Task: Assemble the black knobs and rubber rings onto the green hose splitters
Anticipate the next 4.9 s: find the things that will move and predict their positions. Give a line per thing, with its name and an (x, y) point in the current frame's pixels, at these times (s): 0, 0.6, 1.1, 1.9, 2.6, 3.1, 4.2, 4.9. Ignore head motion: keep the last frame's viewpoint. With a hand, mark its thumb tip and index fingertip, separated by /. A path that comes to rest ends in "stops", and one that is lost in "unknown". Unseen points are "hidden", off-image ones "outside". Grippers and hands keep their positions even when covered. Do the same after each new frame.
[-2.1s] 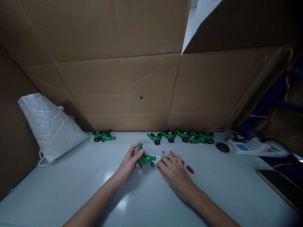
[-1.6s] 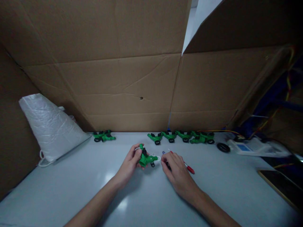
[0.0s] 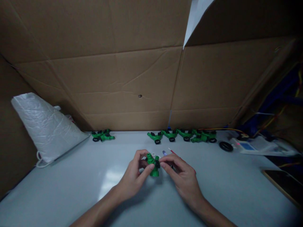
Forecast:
green hose splitter: (153, 165) (156, 168) (155, 174) (155, 172) (156, 173) (158, 175) (161, 175) (164, 176)
purple-handled screwdriver: (165, 153) (165, 153) (165, 153) (165, 153) (165, 153) (165, 153) (164, 159) (175, 152)
left hand: (154, 166)/(150, 157) (157, 170)/(151, 163) (158, 179)/(154, 175) (159, 178)/(155, 175) (157, 178)/(154, 175) (158, 179)/(154, 173) (158, 175)/(155, 176) (161, 180)/(160, 177)
right hand: (163, 163)/(160, 163) (162, 165)/(159, 164) (159, 172)/(155, 175) (157, 174)/(154, 175) (160, 173)/(153, 175) (163, 166)/(156, 165) (167, 159)/(169, 164) (174, 157)/(169, 153)

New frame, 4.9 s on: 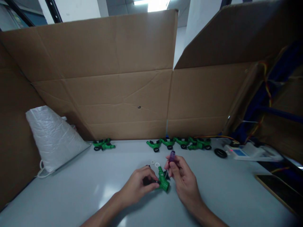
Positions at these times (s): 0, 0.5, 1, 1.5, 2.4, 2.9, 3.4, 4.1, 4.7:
green hose splitter: (163, 182) (163, 189) (163, 189) (163, 189) (162, 190) (165, 187) (164, 192) stops
purple-handled screwdriver: (172, 158) (162, 165) (156, 167) (156, 168) (157, 167) (162, 166) (163, 171) (160, 171) (159, 172)
left hand: (160, 187)/(159, 184) (161, 186)/(160, 188) (162, 186)/(162, 190) (160, 186)/(159, 187) (163, 186)/(160, 187) (162, 187)/(160, 189) (165, 190)/(162, 193) stops
right hand: (172, 163)/(167, 160) (161, 171)/(158, 170) (156, 173)/(153, 176) (156, 174)/(156, 178) (156, 175)/(156, 177) (161, 171)/(156, 174) (158, 177)/(160, 177) (159, 177)/(158, 176) (155, 177)/(158, 180)

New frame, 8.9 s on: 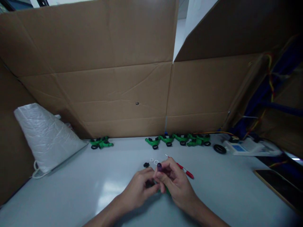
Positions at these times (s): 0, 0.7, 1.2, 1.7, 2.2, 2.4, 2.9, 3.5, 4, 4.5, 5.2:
right hand: (158, 172)/(159, 174) (160, 171)/(153, 168) (159, 169)/(156, 173) (159, 172)/(156, 169) (159, 170)/(153, 163) (162, 168)/(154, 172) (159, 169)/(156, 172) (159, 170)/(157, 172) (159, 169)/(151, 163) (157, 170)/(152, 173) (160, 171)/(156, 165)

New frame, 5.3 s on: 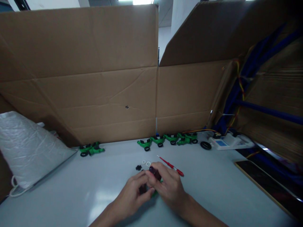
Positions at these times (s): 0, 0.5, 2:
right hand: (149, 172)/(147, 170) (148, 175)/(140, 175) (152, 169)/(146, 167)

